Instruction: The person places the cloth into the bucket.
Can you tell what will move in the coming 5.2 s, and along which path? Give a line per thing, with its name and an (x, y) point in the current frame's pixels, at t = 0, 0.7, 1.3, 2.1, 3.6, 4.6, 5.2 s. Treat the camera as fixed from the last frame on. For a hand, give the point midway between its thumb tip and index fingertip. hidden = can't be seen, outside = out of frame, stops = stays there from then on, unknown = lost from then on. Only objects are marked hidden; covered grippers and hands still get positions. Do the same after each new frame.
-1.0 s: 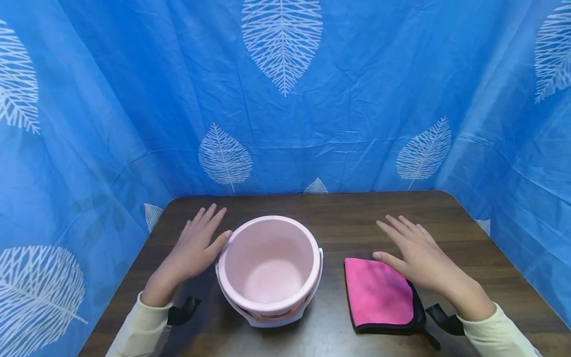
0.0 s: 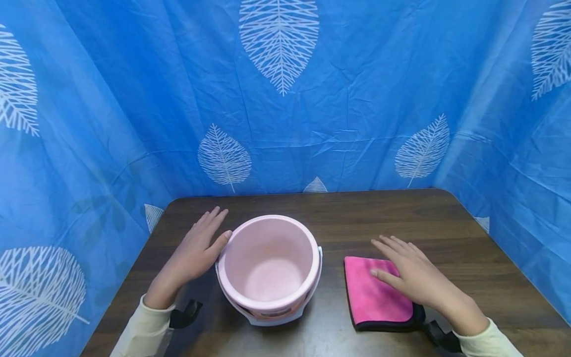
left hand: (229, 222) (234, 224) (236, 227) (241, 229) stops
right hand: (373, 259) (372, 269) (374, 278) (379, 292) (384, 293) (384, 286) (383, 281)

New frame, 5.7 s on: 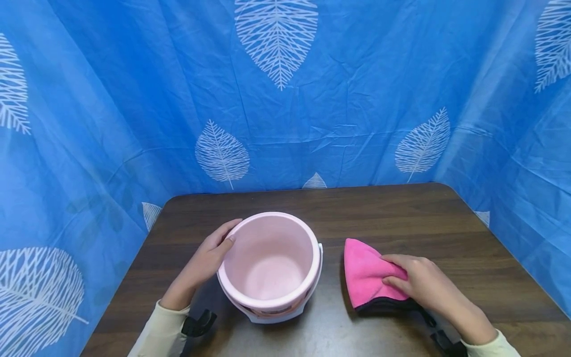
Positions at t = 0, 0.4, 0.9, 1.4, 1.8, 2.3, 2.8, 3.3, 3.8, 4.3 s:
pink cloth with black trim: (380, 278) (380, 274) (380, 263) (377, 257) (376, 255) (373, 252) (370, 247) (369, 244) (362, 242) (355, 240)
right hand: (384, 273) (385, 270) (388, 260) (386, 254) (386, 252) (383, 249) (381, 244) (380, 241) (374, 238) (369, 235)

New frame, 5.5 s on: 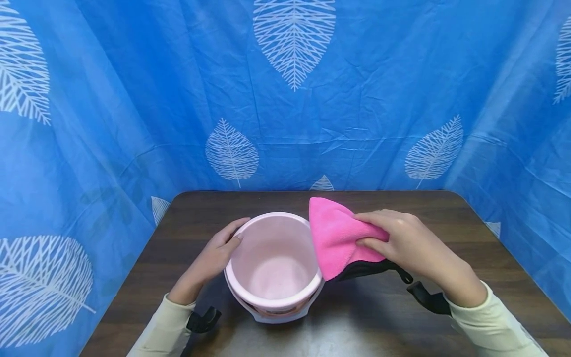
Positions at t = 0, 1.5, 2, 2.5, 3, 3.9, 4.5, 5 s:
pink cloth with black trim: (346, 239) (323, 240) (318, 241) (309, 243) (303, 247) (297, 251) (295, 253) (295, 256)
right hand: (359, 233) (333, 229) (327, 229) (317, 230) (310, 233) (301, 236) (296, 238) (293, 241)

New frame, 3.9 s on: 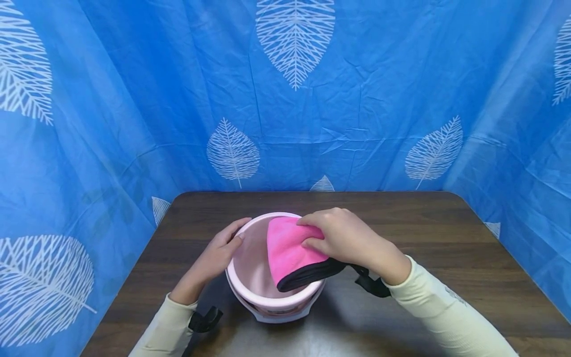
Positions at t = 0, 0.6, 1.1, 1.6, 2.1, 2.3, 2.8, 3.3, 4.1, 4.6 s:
pink cloth with black trim: (299, 250) (297, 252) (296, 255) (295, 258) (299, 265) (299, 265) (299, 266) (299, 268) stops
right hand: (302, 235) (297, 237) (294, 240) (290, 242) (287, 249) (286, 249) (286, 250) (285, 252) (292, 239) (298, 235)

